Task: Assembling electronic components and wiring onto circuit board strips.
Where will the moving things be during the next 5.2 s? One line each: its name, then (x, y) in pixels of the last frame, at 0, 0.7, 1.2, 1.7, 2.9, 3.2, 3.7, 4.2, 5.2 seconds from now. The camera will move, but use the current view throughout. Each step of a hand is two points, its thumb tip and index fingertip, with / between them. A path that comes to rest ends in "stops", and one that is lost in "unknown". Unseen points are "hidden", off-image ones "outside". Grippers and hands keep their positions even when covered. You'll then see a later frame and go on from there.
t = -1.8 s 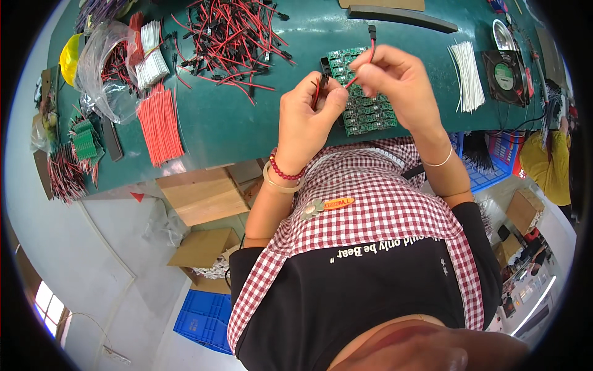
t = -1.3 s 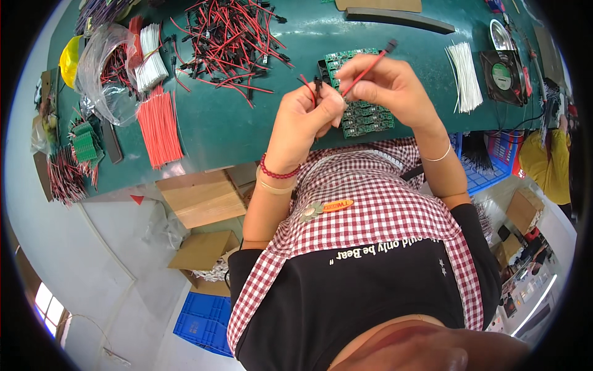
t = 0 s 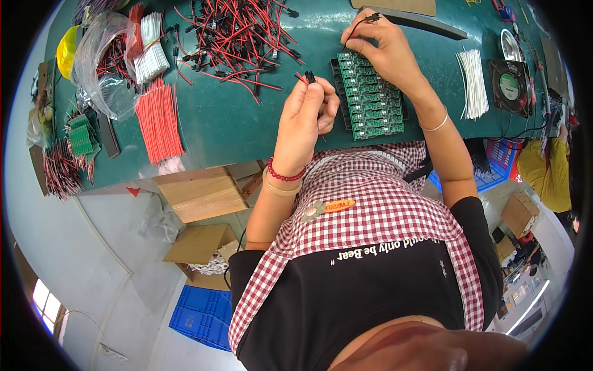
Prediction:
red-black wire with connector: (357, 25) (338, 29) (317, 30) stops
red-black wire with connector: hidden (325, 92) (345, 96) (343, 106) (369, 43) (362, 38) (363, 38) (364, 40) (364, 43)
red-black wire with connector: hidden (328, 83) hidden hidden (325, 106) (330, 108) (332, 108) (343, 114) (362, 122)
right hand: (348, 43)/(348, 38) (343, 49)/(346, 40) (347, 84)/(352, 91) (356, 107)/(355, 101) (355, 58)/(351, 57) (350, 57)/(346, 51) (350, 56)/(345, 51) (355, 56)/(347, 51) (354, 59)/(351, 55)

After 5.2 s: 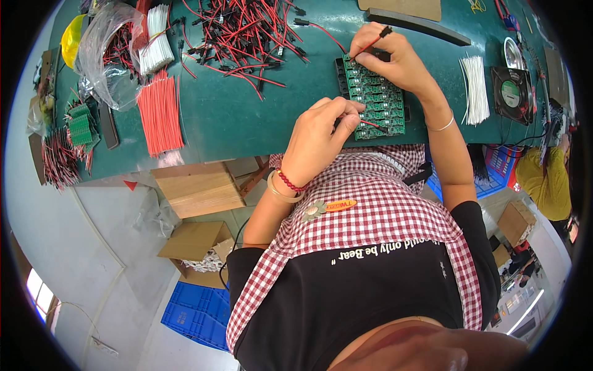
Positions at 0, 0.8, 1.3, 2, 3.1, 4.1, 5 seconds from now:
red-black wire with connector: (370, 45) (375, 49) (372, 43) (363, 38) (354, 36) (353, 31) (353, 31)
red-black wire with connector: (365, 122) (365, 122) (364, 122) (364, 122) (365, 121) (371, 99) (375, 49)
right hand: (359, 60)/(356, 55) (358, 62)/(358, 55) (359, 60)/(355, 55) (357, 57)/(354, 54) (353, 61)/(354, 54) (361, 117)/(357, 111) (365, 62)/(366, 59)

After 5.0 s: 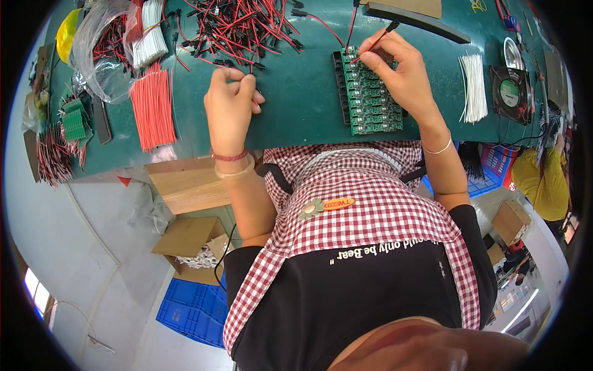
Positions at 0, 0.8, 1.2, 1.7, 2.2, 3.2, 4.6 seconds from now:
red-black wire with connector: (375, 43) (375, 42) (376, 43) (372, 48) (367, 46) (335, 29) (335, 29)
red-black wire with connector: (251, 70) (281, 81) (288, 82) (289, 76) (299, 79) (350, 80) (371, 59)
left hand: (249, 74)/(246, 81) (294, 82)/(266, 56) (304, 82)/(301, 79) (301, 77)/(309, 80) (307, 78)/(307, 76) (343, 79)/(333, 65) (291, 115)/(287, 106)
right hand: (364, 56)/(364, 53) (360, 57)/(363, 52) (362, 59)/(365, 55) (361, 58)/(365, 54) (359, 58)/(363, 53) (353, 94)/(355, 84) (362, 69)/(360, 65)

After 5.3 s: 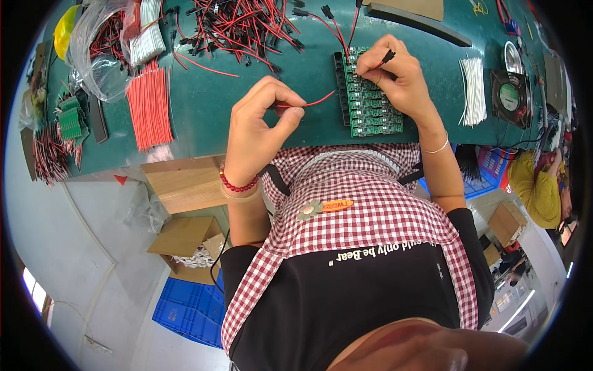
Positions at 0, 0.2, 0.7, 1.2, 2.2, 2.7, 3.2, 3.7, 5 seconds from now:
red-black wire with connector: (376, 66) (370, 66) (365, 67) (361, 67) (352, 46) stops
red-black wire with connector: (305, 105) (307, 106) (308, 107) (309, 107) (331, 104) (369, 87) (368, 56) (365, 59) (370, 63)
red-black wire with connector: hidden hidden hidden hidden hidden hidden (248, 83) (285, 93) (308, 97)
left hand: (299, 112)/(297, 105) (301, 112)/(299, 105) (302, 112)/(299, 106) (303, 112)/(301, 105) (325, 106)/(335, 82) (279, 54)/(262, 38) (243, 63)/(242, 79) (289, 89)/(287, 91) (310, 102)/(306, 105)
right hand: (364, 73)/(365, 71) (363, 71)/(363, 69) (363, 70)/(360, 68) (361, 65)/(355, 62) (357, 104)/(359, 92) (361, 103)/(361, 97) (360, 75)/(362, 70) stops

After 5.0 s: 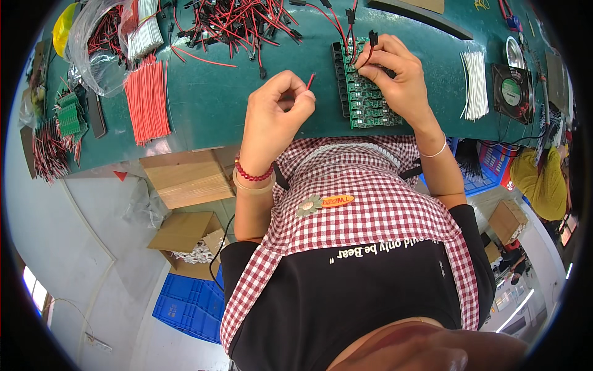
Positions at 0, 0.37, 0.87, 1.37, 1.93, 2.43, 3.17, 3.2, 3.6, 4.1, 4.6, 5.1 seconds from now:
red-black wire with connector: (370, 54) (370, 53) (370, 51) (371, 51) (369, 58) (372, 61) (352, 35) stops
red-black wire with connector: (307, 88) (312, 89) (315, 92) (316, 94) (317, 93) (326, 94) (341, 95) (345, 97) (355, 91) (381, 61) (376, 59) (373, 60)
red-black wire with connector: hidden hidden hidden hidden hidden hidden hidden hidden hidden (258, 65) (293, 93) (319, 88)
right hand: (363, 70)/(363, 63) (363, 71)/(364, 64) (362, 70)/(363, 63) (362, 69)/(365, 64) (364, 68)/(364, 63) (365, 69)/(366, 65) (360, 101)/(362, 90) (356, 105)/(358, 94) (361, 102)/(365, 97) (365, 79)/(365, 71) (362, 79)/(364, 73) (360, 80)/(364, 75)

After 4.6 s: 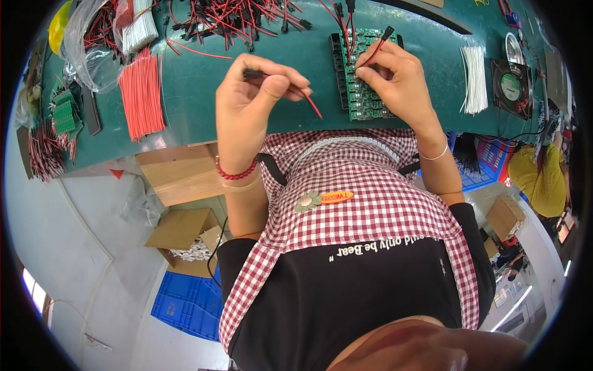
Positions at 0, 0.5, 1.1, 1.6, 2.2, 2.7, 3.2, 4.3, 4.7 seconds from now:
red-black wire with connector: (375, 51) (372, 52) (353, 42) (346, 45) stops
red-black wire with connector: (290, 84) (316, 79) (329, 78) (353, 97) (342, 113) (380, 59) (371, 64) (360, 75) (356, 56)
red-black wire with connector: hidden hidden hidden hidden hidden hidden (254, 42) (306, 100) (310, 95)
left hand: (284, 75)/(281, 72) (311, 68)/(309, 61) (327, 65)/(322, 53) (352, 83)/(356, 72) (339, 68)/(340, 48) (258, 41)/(259, 32) (256, 53)/(244, 59) (299, 100)/(292, 103) (305, 94)/(301, 98)
right hand: (360, 72)/(363, 66) (358, 73)/(363, 67) (356, 70)/(362, 64) (359, 124)/(349, 123) (350, 140)/(349, 136) (365, 79)/(362, 75) (364, 79)/(361, 74) (361, 75)/(357, 66) (357, 80)/(359, 72)

